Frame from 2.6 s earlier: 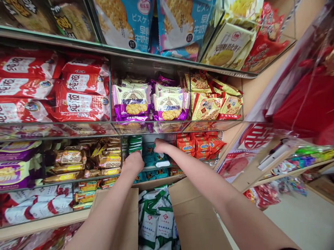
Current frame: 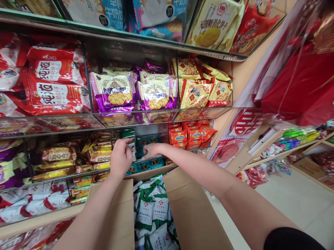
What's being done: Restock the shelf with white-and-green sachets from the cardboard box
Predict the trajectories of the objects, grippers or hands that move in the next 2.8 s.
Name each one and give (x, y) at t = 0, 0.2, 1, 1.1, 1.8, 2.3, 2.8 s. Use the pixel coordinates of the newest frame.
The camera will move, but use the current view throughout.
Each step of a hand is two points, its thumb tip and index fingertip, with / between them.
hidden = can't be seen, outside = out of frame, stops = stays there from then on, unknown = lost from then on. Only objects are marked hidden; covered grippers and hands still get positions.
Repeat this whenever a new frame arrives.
white-and-green sachet: hidden hidden (133, 152) (134, 159) (142, 191) (128, 187) (128, 200)
left hand: (128, 145)/(133, 141) (123, 149)/(127, 146) (131, 157)/(121, 148) (134, 159)/(122, 150) (133, 194)/(126, 176) (117, 193)/(112, 179) (123, 200)/(119, 191)

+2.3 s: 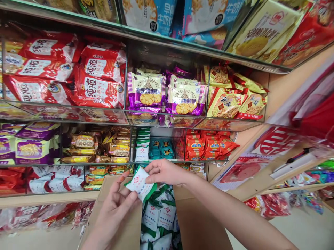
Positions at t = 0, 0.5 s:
white-and-green sachet: (140, 184) (138, 197)
left hand: (133, 188)/(128, 173) (136, 196)/(132, 187)
right hand: (145, 186)/(142, 178) (147, 149)/(145, 147)

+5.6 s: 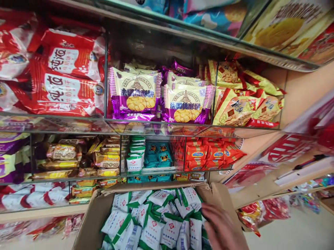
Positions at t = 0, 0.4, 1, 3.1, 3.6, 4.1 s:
white-and-green sachet: hidden hidden (165, 222) (150, 138) stops
white-and-green sachet: hidden hidden hidden (153, 236) (153, 236) (160, 237)
right hand: (202, 222)/(196, 210) (163, 204)/(157, 196) (179, 232)/(170, 221) (153, 137)/(153, 134) outside/(165, 241) outside/(164, 240)

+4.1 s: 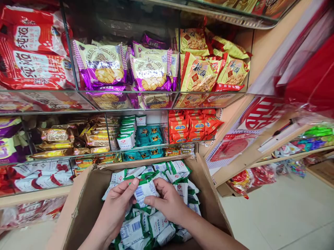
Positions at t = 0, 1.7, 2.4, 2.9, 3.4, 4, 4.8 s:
white-and-green sachet: (146, 192) hidden (149, 122) (146, 122) (151, 120) stops
white-and-green sachet: hidden hidden hidden (146, 197) (142, 211) (149, 193) (141, 188)

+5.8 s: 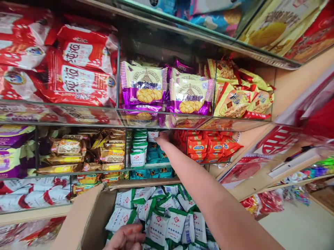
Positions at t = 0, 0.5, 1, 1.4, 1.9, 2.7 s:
white-and-green sachet: (157, 229) (157, 229) (157, 229) (154, 221) (159, 205) (171, 206)

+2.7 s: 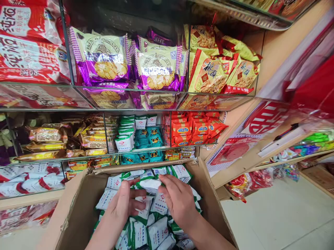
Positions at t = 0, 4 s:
white-and-green sachet: (150, 185) (140, 121)
left hand: (129, 179)/(140, 183) (132, 199)/(127, 200)
right hand: (161, 190)/(156, 184) (140, 212)/(146, 183)

